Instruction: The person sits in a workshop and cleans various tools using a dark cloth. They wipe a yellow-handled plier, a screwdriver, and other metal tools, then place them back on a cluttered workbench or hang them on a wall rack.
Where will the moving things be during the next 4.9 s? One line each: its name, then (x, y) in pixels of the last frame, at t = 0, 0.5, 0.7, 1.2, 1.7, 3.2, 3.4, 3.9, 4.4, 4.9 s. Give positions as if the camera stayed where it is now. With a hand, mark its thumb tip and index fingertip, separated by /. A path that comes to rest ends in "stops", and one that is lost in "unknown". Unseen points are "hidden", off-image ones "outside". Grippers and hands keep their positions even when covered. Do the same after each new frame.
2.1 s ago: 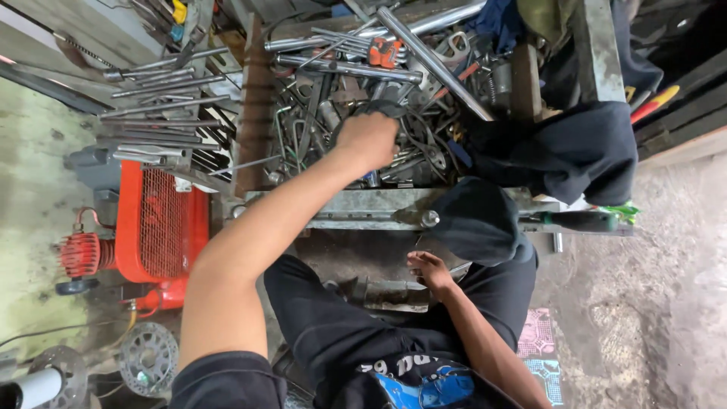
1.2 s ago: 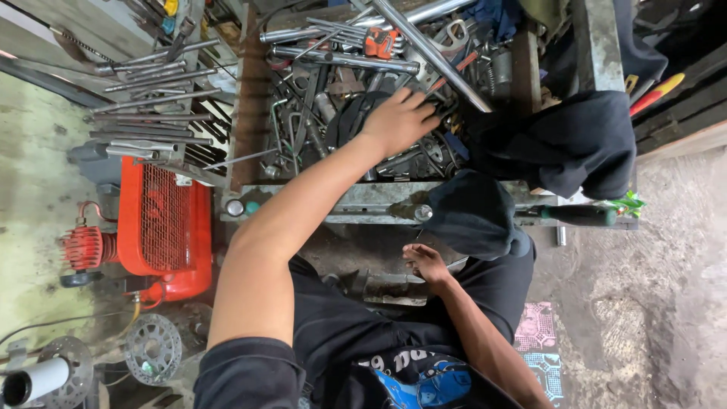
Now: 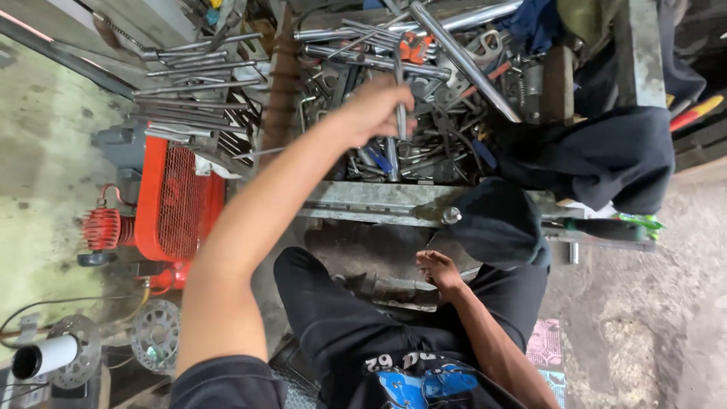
metal pliers: (400, 100) (451, 134) (459, 148) (421, 52) hidden outside outside (153, 0) (163, 10) (170, 22)
left hand: (410, 99)/(411, 98) (456, 134)/(441, 136) (455, 136)/(444, 132) (430, 45)/(412, 41) outside outside/(142, 4) outside outside/(162, 6) (187, 12)/(161, 10) (184, 38)/(158, 21)

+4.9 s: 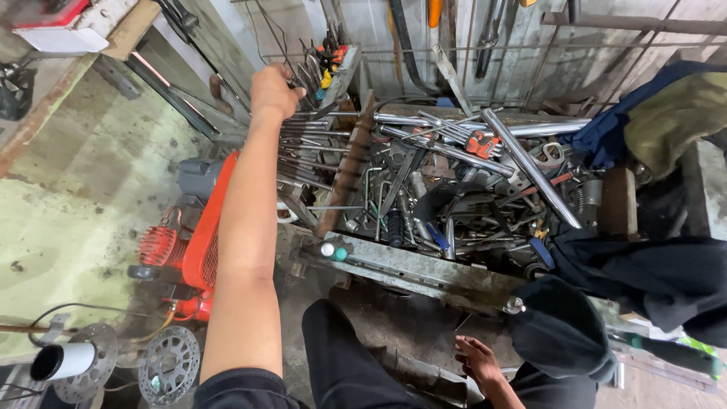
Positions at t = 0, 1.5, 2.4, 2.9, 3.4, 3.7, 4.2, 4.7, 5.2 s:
dark cloth: (558, 326) (558, 326) (558, 326) (558, 326) (572, 332) (582, 329) (577, 339) (546, 407) (426, 341)
left hand: (303, 93)/(286, 77) (315, 70)/(281, 65) (419, 347)/(416, 316) (423, 337)/(426, 316) (503, 343)/(502, 332) (548, 328)/(536, 312) (637, 404)/(631, 389) outside (401, 341)/(393, 332)
right hand: (460, 339)/(456, 340) (460, 336)/(458, 337) (427, 347)/(409, 325) (450, 337)/(426, 324) (585, 360)/(607, 345) (613, 361)/(649, 347) (630, 380)/(616, 352) outside/(554, 366) (451, 363)/(463, 356)

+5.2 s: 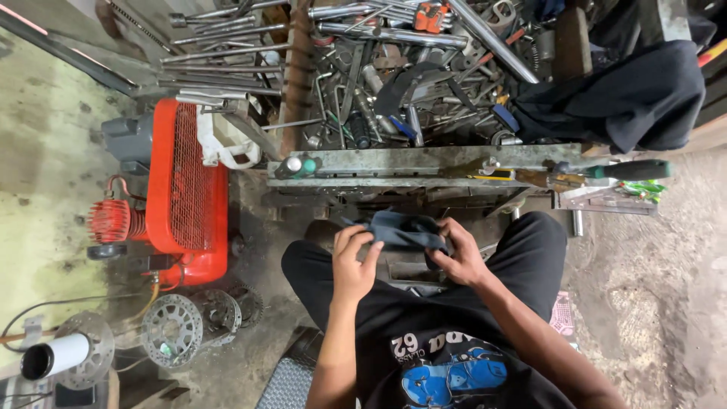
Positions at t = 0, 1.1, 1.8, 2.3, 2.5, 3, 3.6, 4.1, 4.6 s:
dark cloth: (403, 232) (409, 236) (463, 233) (454, 249) (452, 247) (421, 234) (411, 240) (445, 243) (457, 233)
left hand: (381, 242)/(371, 236) (384, 235)/(386, 216) (390, 241)/(391, 239) (425, 262)/(428, 232) (403, 253)/(400, 239) (376, 256)/(387, 233) (382, 226)/(396, 200) (420, 265)/(426, 232) (414, 262)/(418, 241)
right hand: (433, 251)/(443, 241) (425, 260)/(418, 255) (503, 253)/(497, 244) (487, 255)/(484, 240) (498, 244)/(500, 222) (479, 248)/(482, 217) (419, 252)/(414, 245) (459, 249)/(450, 245) (490, 236)/(485, 233)

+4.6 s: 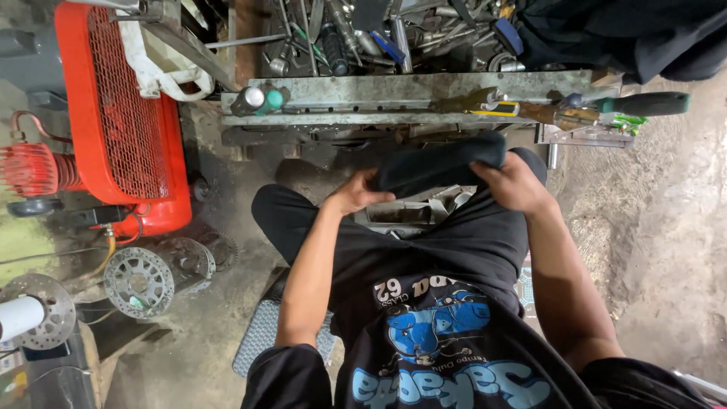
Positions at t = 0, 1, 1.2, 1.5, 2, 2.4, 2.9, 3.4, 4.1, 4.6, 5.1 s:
dark cloth: (441, 165) (393, 172) (402, 183) (397, 154) (395, 164) (401, 164) (404, 162) (390, 162) (408, 169) (408, 177) (403, 178)
left hand: (392, 198)/(395, 175) (355, 192)/(345, 173) (350, 177)/(338, 153) (349, 175)/(334, 143) (348, 175)/(349, 153) (345, 162)/(345, 154) (352, 151)/(350, 147) (387, 158)/(386, 155) (394, 187)/(393, 164) (359, 173)/(351, 156) (267, 117)/(231, 79)
right hand: (473, 166)/(468, 162) (446, 167)/(447, 147) (452, 164)/(452, 149) (451, 166)/(453, 151) (447, 173)/(450, 157) (456, 154)/(454, 151) (457, 142)/(457, 140) (394, 175)/(394, 154) (407, 180)/(407, 168) (420, 173)/(423, 178) (412, 172)/(412, 177)

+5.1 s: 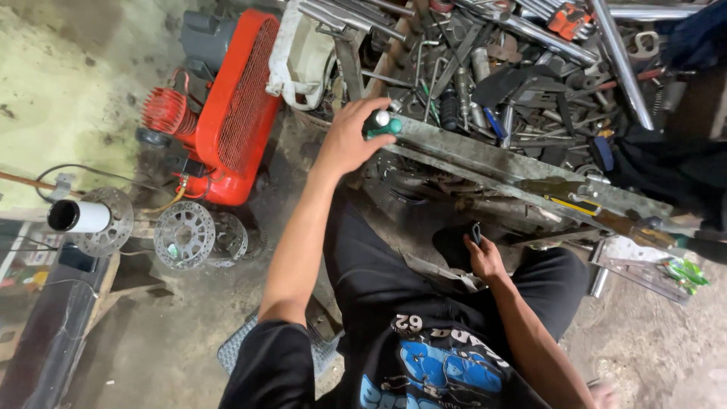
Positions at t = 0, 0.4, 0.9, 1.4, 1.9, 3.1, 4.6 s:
dark cloth: (457, 242) (459, 243) (458, 242) (448, 235) (382, 222) (394, 238) (408, 244)
green-handled screwdriver with metal cap: (378, 120) (348, 108) (329, 86) (321, 166) (377, 200) (380, 206) (384, 219)
left hand: (392, 140)/(383, 102) (368, 122)/(360, 100) (343, 102)/(332, 70) (318, 168)/(299, 134) (367, 196)/(360, 179) (373, 202)/(371, 184) (385, 216)/(384, 204)
right hand: (467, 239)/(465, 244) (469, 240)/(467, 245) (468, 238)/(466, 244) (461, 236)/(459, 243) (388, 222)/(382, 200) (393, 230)/(397, 223) (403, 240)/(407, 229)

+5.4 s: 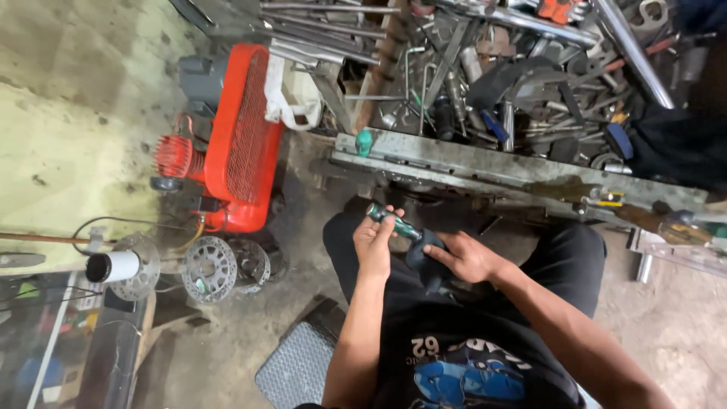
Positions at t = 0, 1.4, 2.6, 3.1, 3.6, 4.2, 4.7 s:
dark cloth: (427, 259) (434, 253) (437, 250) (442, 254) (442, 249) (421, 242) (422, 246)
green-handled screwdriver with metal cap: (394, 223) (403, 215) (375, 217) (386, 211) (406, 218) (380, 214) (389, 215)
left hand: (391, 215)/(391, 208) (402, 210)/(401, 201) (366, 206)/(359, 206) (376, 209)/(376, 200) (404, 212)/(391, 207) (383, 200)/(375, 203) (400, 213)/(392, 217)
right hand: (427, 250)/(433, 247) (435, 245)/(440, 242) (434, 251)/(442, 237) (442, 245)/(442, 245) (439, 246)/(444, 240) (420, 246)/(430, 237) (426, 246)/(440, 238)

